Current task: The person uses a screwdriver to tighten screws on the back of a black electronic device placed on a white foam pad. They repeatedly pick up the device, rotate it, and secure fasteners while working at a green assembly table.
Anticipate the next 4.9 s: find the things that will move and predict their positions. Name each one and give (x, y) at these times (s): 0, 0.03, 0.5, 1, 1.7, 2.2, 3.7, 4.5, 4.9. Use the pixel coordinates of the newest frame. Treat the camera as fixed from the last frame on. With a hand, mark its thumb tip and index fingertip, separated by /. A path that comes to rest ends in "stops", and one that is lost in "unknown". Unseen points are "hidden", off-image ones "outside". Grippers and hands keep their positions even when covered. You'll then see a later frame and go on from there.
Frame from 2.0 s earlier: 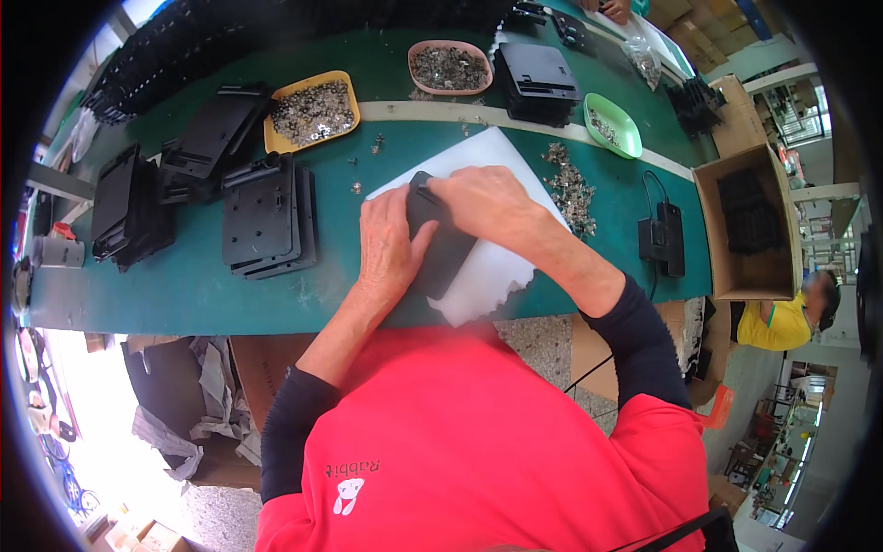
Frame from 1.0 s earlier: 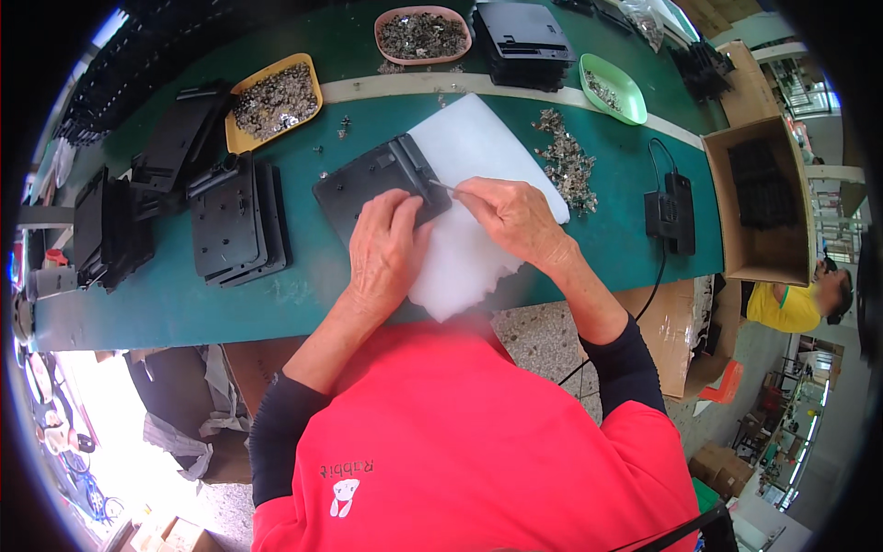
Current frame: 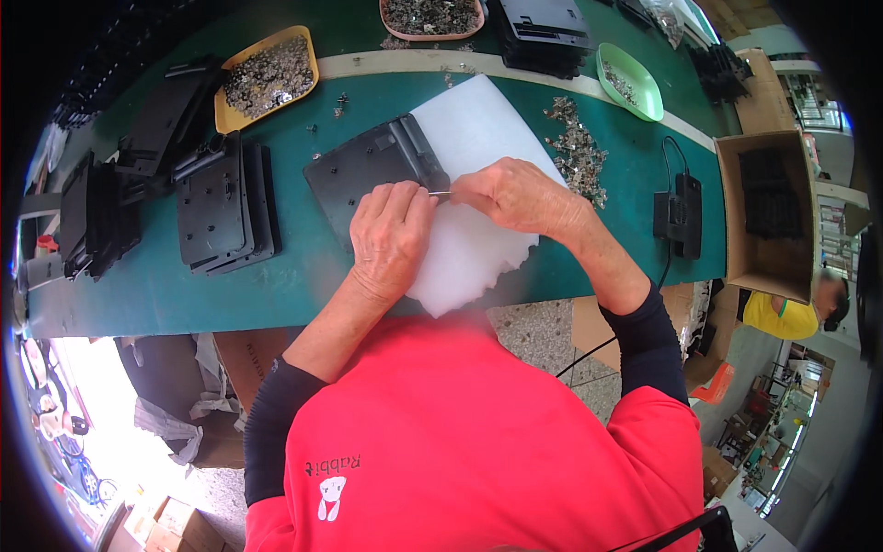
yellow-handled screwdriver: (450, 193) (450, 194) (444, 194) (440, 150) (480, 151) (460, 178) (456, 97) (403, 74) (396, 80)
left hand: (428, 204)/(424, 194) (428, 204)/(424, 194) (424, 203)/(417, 200) (431, 201)/(412, 154) (433, 211)/(417, 160) stops
right hand: (470, 202)/(464, 201) (471, 204)/(465, 202) (466, 206)/(465, 202) (466, 163)/(461, 157) (474, 157)/(466, 142) (437, 177)/(435, 161) (424, 112)/(431, 111) (384, 87)/(399, 98) (382, 100)/(402, 98)

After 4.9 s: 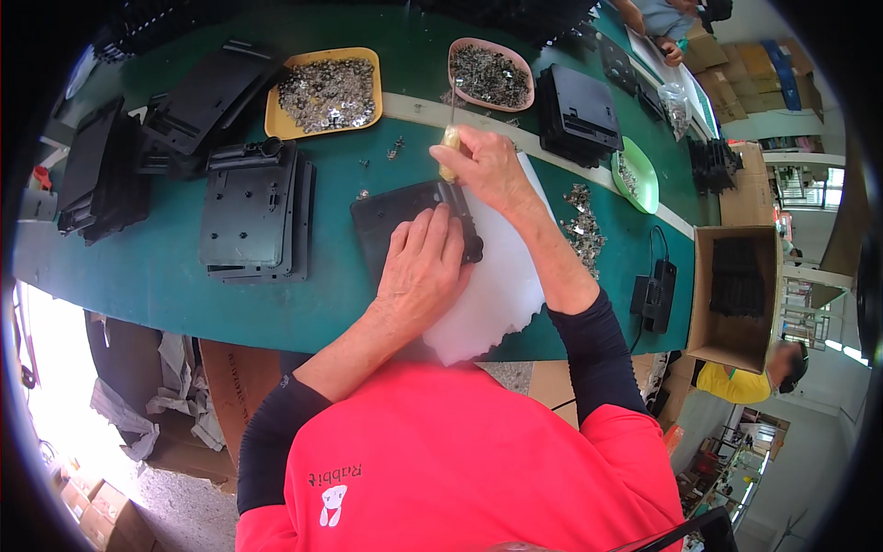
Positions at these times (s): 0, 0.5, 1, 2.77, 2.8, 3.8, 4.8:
black plastic device panel: (413, 232) (414, 231) (433, 228) (588, 110) (586, 111) (580, 105) (580, 105)
black plastic device panel: (247, 207) (247, 207) (247, 207) (247, 207) (247, 207) (287, 218) (449, 258)
yellow-handled screwdriver: (451, 137) (466, 163) (510, 220) (623, 87) (620, 87) (635, 185) (499, 248)
left hand: (458, 264)/(455, 219) (457, 257)/(455, 214) (438, 247)/(428, 192) (286, 187)/(244, 143) (285, 188)/(245, 143) (214, 151)/(240, 124) (471, 233)/(468, 229)
right hand: (434, 152)/(450, 154) (447, 165)/(455, 160) (493, 220)/(492, 210) (611, 80)/(609, 83) (607, 81)/(605, 84) (627, 180)/(617, 174) (476, 238)/(480, 232)

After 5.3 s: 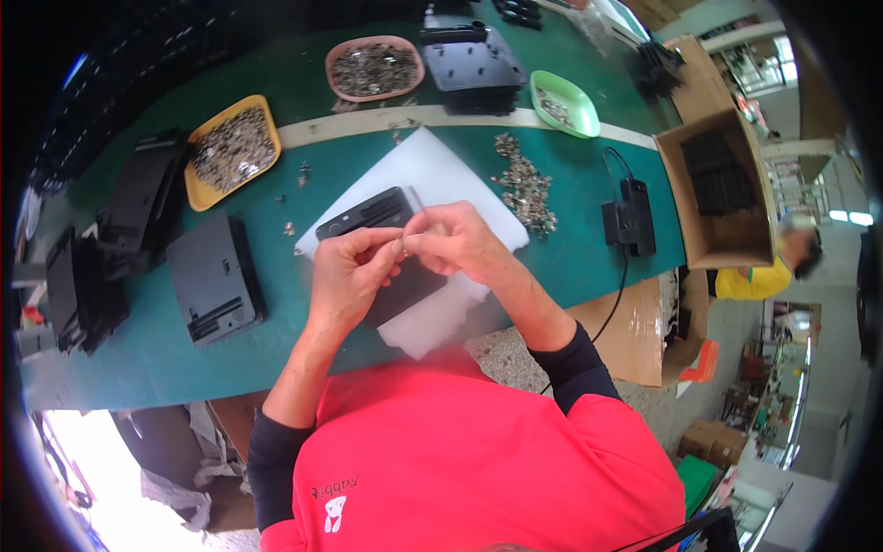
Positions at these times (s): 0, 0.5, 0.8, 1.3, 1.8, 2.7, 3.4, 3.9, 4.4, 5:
black plastic device panel: (384, 255) (385, 258) (381, 259) (383, 260) (383, 260) (383, 272) (389, 279) (389, 283) (393, 295) (396, 294)
yellow-handled screwdriver: (433, 230) (450, 197) (434, 193) (419, 198) (427, 182) (399, 219) (396, 214) (386, 229) (371, 249) (377, 246)
white foam pad: (415, 237) (415, 237) (415, 237) (415, 237) (415, 237) (406, 241) (405, 240) (406, 236) (399, 243) (399, 240)
left hand: (398, 241)/(402, 235) (402, 259)/(382, 218) (406, 259)/(384, 224) (407, 259)/(384, 222) (407, 260)/(386, 220) (401, 269)/(379, 222) (401, 269)/(380, 225) (393, 268)/(374, 232) (382, 286)/(361, 254) (382, 285)/(366, 248)
right hand: (406, 239)/(405, 246) (426, 205)/(427, 210) (415, 200)/(418, 203) (410, 199)/(419, 199) (403, 199)/(410, 198) (426, 248)/(409, 212) (423, 240)/(410, 217) (414, 254)/(399, 227) (406, 274)/(384, 243) (397, 280)/(389, 237)

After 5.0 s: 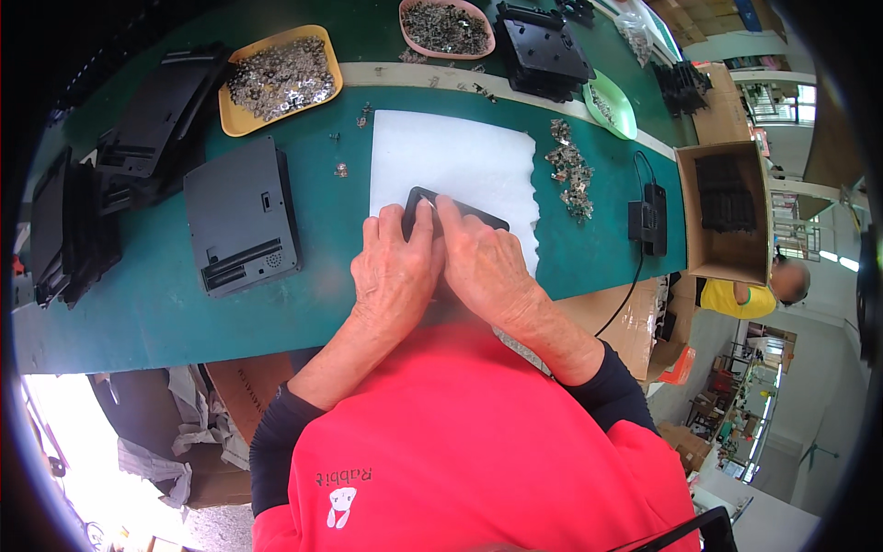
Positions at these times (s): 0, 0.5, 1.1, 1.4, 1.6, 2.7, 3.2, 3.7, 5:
black plastic device panel: (447, 257) (447, 256) (446, 253) (449, 252) (447, 254) (448, 254) (452, 251) (452, 247) (429, 235)
yellow-handled screwdriver: (433, 204) (434, 206) (433, 202) (443, 203) (441, 204) (440, 203) (455, 199) (469, 196) (354, 90)
left hand: (431, 245)/(424, 204) (426, 251)/(428, 203) (426, 244)/(422, 201) (435, 239)/(421, 200) (432, 240)/(420, 202) (434, 239)/(420, 201) (433, 241)/(423, 204) (427, 230)/(417, 199) (338, 122)/(334, 109)
right hand: (449, 243)/(446, 197) (451, 245)/(448, 205) (442, 228)/(448, 217) (465, 235)/(458, 202) (462, 237)/(455, 200) (461, 229)/(461, 217) (466, 212)/(453, 209) (465, 198)/(460, 203) (369, 97)/(368, 96)

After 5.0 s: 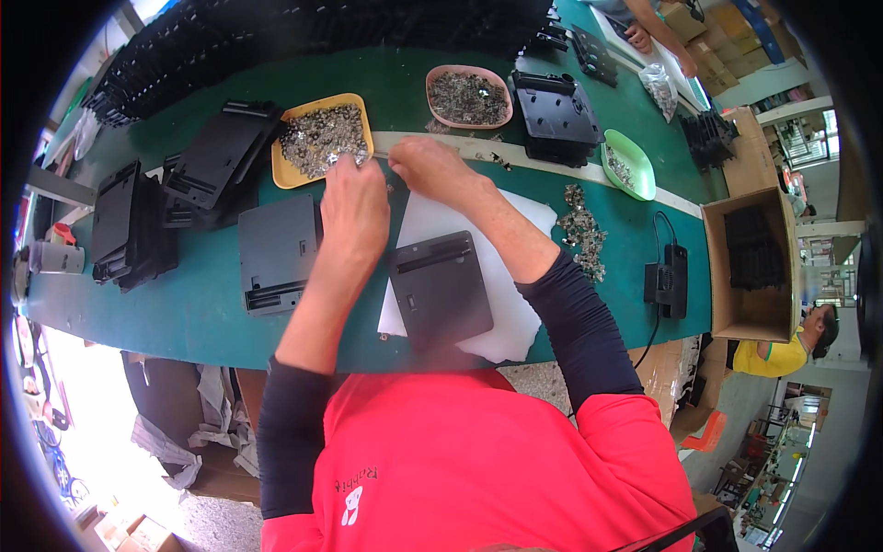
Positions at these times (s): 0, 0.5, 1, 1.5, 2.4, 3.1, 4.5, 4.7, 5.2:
yellow-handled screwdriver: (386, 156) (481, 211) (511, 225) (511, 224) (493, 311) (504, 280) (505, 254) (474, 259) (476, 266)
left hand: (370, 185)/(367, 173) (346, 150)/(349, 150) (333, 148)/(337, 145) (333, 144)/(335, 142) (406, 244)/(400, 246) (459, 278)/(459, 277) (445, 273)/(446, 265) (436, 269)/(439, 259) (429, 265)/(433, 267)
right hand: (399, 163)/(399, 161) (488, 215)/(487, 211) (498, 228)/(494, 215) (498, 228)/(494, 222) (479, 302)/(486, 296) (469, 283)/(472, 274) (487, 257)/(484, 254) (482, 262)/(482, 258) (484, 265)/(482, 261)

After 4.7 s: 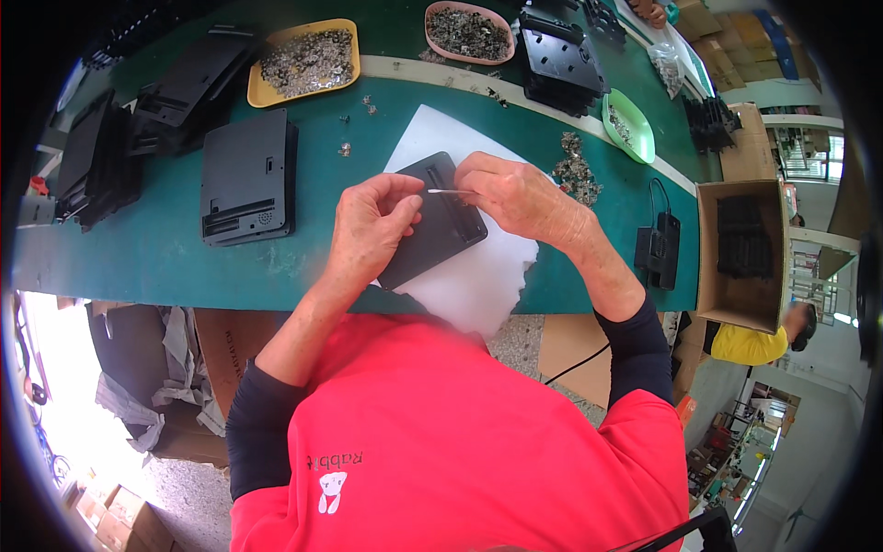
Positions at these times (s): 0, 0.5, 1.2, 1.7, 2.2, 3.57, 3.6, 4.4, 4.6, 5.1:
yellow-handled screwdriver: (461, 192) (462, 200) (459, 201) (457, 168) (468, 166) (471, 170) (471, 170) (476, 178) stops
left hand: (417, 198)/(421, 189) (410, 193)/(414, 197) (413, 193)/(414, 192) (408, 187)/(411, 185) (406, 163)/(406, 159) (423, 205)/(421, 170) (423, 205)/(421, 170) (434, 227)/(450, 203) stops

